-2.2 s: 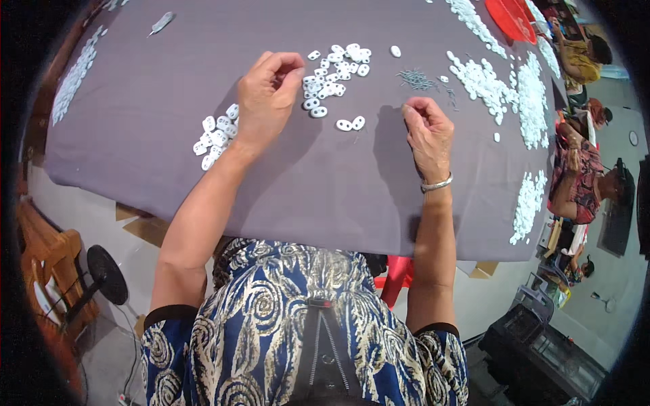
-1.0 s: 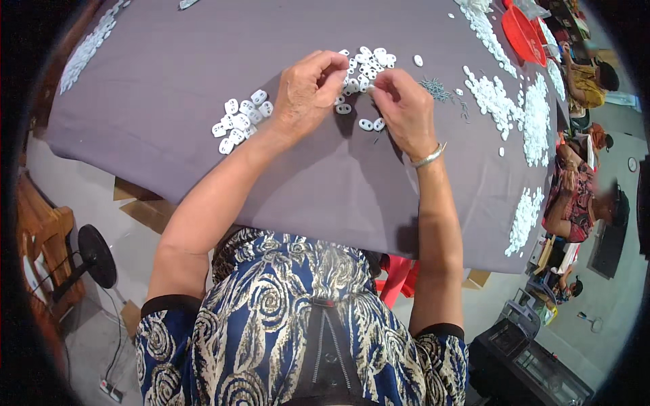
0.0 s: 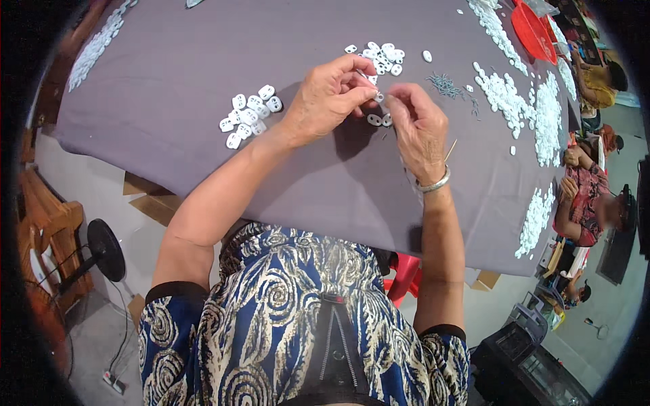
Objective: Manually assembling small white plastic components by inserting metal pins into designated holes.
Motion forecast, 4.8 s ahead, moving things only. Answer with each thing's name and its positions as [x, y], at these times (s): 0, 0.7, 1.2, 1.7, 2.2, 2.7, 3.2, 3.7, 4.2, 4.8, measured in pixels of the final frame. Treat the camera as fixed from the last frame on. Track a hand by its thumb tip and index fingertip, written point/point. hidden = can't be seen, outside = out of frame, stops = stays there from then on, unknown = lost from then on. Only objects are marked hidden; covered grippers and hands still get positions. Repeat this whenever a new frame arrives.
small white two-hole insert: [378, 96] [379, 99] [378, 95] [386, 109] [383, 109] [383, 109] [379, 107] [369, 81] stops
thin metal pin: hidden hidden [392, 126] [412, 112] [388, 102] [386, 103] [381, 102] [370, 78] hidden hidden
left hand: [374, 90]/[376, 77] [374, 98]/[378, 80] [375, 95]/[376, 79] [381, 109]/[382, 94] [378, 107]/[381, 92] [377, 108]/[380, 91] [377, 105]/[377, 89] [365, 82]/[363, 67] [365, 81]/[360, 65] [368, 83]/[365, 68]
right hand: [393, 99]/[392, 93] [400, 98]/[396, 98] [401, 122]/[406, 119] [412, 111]/[412, 110] [396, 98]/[391, 98] [393, 97]/[389, 102] [388, 97]/[384, 103] [413, 105]/[414, 103] [397, 107]/[401, 100] [379, 112]/[385, 105]

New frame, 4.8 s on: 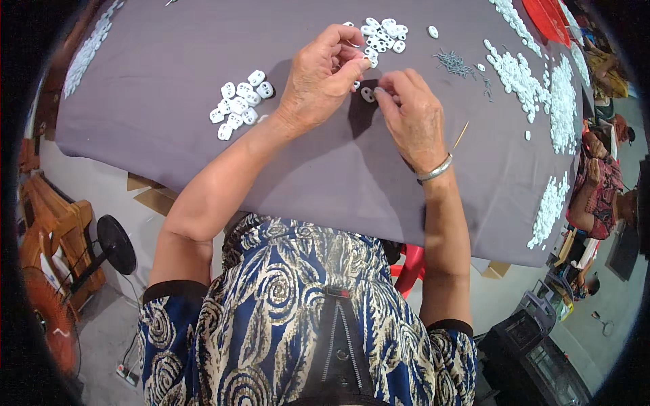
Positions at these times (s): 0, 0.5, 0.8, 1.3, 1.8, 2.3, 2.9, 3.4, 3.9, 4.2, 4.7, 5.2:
small white two-hole insert: [371, 62] [372, 65] [380, 77] [385, 90] [384, 91] [385, 90] [382, 89] [385, 93] [383, 97] [384, 99] hidden hidden
white oval two-hole housing: [379, 91] [369, 100] [397, 75] [396, 74] [393, 76] [390, 79] [388, 82] [390, 88] [387, 93] [388, 97] [373, 93] hidden
thin metal pin: hidden hidden [383, 71] [389, 83] [388, 85] hidden hidden hidden hidden hidden hidden hidden
left hand: [366, 61]/[362, 46] [366, 64]/[365, 48] [375, 75]/[375, 59] [380, 89]/[383, 67] [377, 90]/[382, 69] [379, 89]/[384, 66] [380, 84]/[381, 68] [379, 84]/[386, 68] [380, 87]/[387, 70] [382, 85]/[390, 71] [388, 95]/[407, 82] [364, 68]/[375, 87]
right hand: [381, 92]/[387, 84] [380, 101]/[379, 89] [399, 79]/[396, 74] [402, 75]/[396, 70] [400, 77]/[393, 70] [396, 80]/[391, 75] [385, 93]/[388, 78] [387, 97]/[391, 80] [374, 99]/[384, 81] [372, 99]/[387, 92] [352, 107]/[361, 96] [340, 110]/[344, 99]

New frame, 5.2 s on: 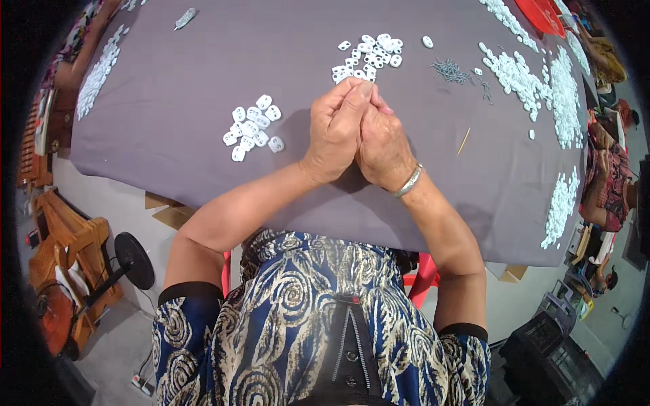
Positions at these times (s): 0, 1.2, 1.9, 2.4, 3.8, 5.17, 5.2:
white oval two-hole housing: [370, 135] [370, 135] [367, 133] [365, 132] [347, 121] stops
thin metal pin: hidden hidden [405, 96] [407, 91] [418, 84] stops
left hand: [363, 85]/[375, 102] [282, 111]/[277, 105] [363, 131]/[371, 119] [366, 135]/[367, 125] [316, 67]/[324, 62] [343, 82]/[340, 79] [346, 84]/[343, 81]
right hand: [345, 126]/[349, 116] [413, 115]/[415, 111] [411, 98]/[416, 98] [417, 93]/[411, 88] [421, 85]/[418, 85] stops

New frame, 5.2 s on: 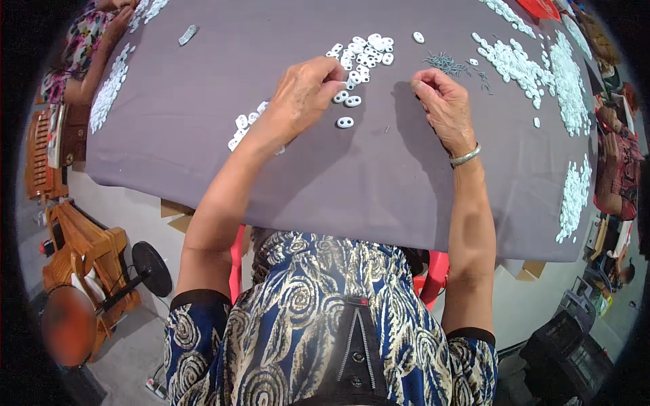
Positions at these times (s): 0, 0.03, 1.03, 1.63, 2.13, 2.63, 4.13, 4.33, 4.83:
small white two-hole insert: [342, 83] [346, 86] [394, 89] [389, 92] [393, 102] [396, 106] [383, 93] [355, 64] [333, 57]
thin metal pin: [412, 81] [413, 81] hidden [396, 97] [400, 94] [396, 98] [386, 86] hidden hidden
left hand: [337, 85]/[334, 82] [340, 87]/[338, 85] [385, 85]/[391, 88] [386, 92]/[387, 82] [389, 102]/[388, 88] [390, 107]/[387, 84] [378, 95]/[373, 82] [356, 64]/[347, 52] [332, 57]/[324, 48]
right hand: [415, 82]/[412, 83] [414, 82]/[412, 83] [398, 89]/[397, 93] [401, 93]/[399, 97] [408, 87]/[403, 92] [402, 88]/[397, 98] [413, 81]/[408, 88] [407, 85]/[406, 90] [411, 82]/[407, 85]

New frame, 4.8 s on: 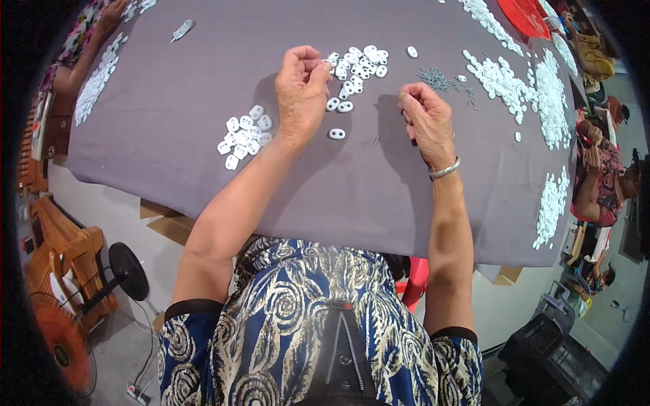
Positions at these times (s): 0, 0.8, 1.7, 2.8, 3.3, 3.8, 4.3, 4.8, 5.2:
small white two-hole insert: [329, 65] [335, 68] [379, 107] [379, 107] [378, 107] [376, 102] [378, 104] [376, 107] [379, 112]
white oval two-hole housing: [381, 71] [380, 69] [388, 87] hidden [377, 98] [379, 93] [381, 96] [379, 99] [380, 110]
left hand: [328, 65]/[321, 55] [335, 69]/[329, 61] [376, 108]/[374, 84] [372, 108]/[373, 85] [371, 106]/[372, 84] [371, 101]/[369, 80] [371, 98]/[373, 80] [375, 100]/[374, 81] [374, 102]/[376, 88]
right hand: [402, 95]/[398, 97] [383, 73]/[387, 67] [392, 89]/[388, 86] unknown

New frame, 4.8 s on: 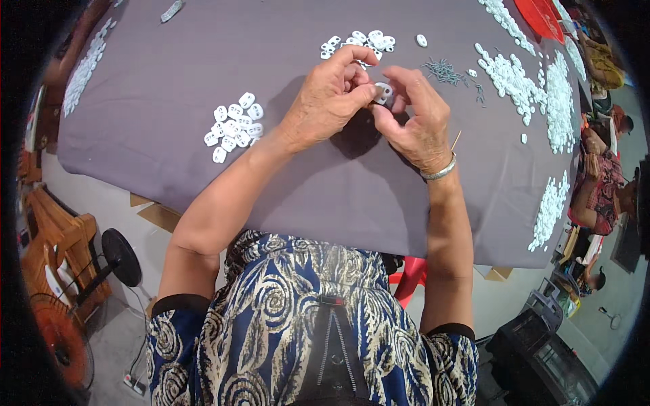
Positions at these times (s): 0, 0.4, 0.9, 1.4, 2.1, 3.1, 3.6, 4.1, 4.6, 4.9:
white oval two-hole housing: [384, 91] [384, 102] hidden hidden [362, 93] hidden hidden hidden hidden hidden
left hand: [379, 91]/[378, 69] [378, 93]/[380, 77] [373, 90]/[391, 89] [331, 60]/[369, 88] [363, 88]/[356, 81] [350, 91]/[351, 80] [350, 75]/[353, 68] [346, 77]/[349, 68] [347, 79]/[349, 76] [331, 67]/[332, 64]
right hand: [380, 103]/[387, 79] [369, 105]/[380, 96] [348, 120]/[359, 104] [337, 111]/[341, 99] [350, 94]/[374, 92] [361, 87]/[360, 80] [364, 80]/[376, 73] [356, 84]/[362, 76] [354, 90]/[365, 71] [351, 86]/[353, 77]

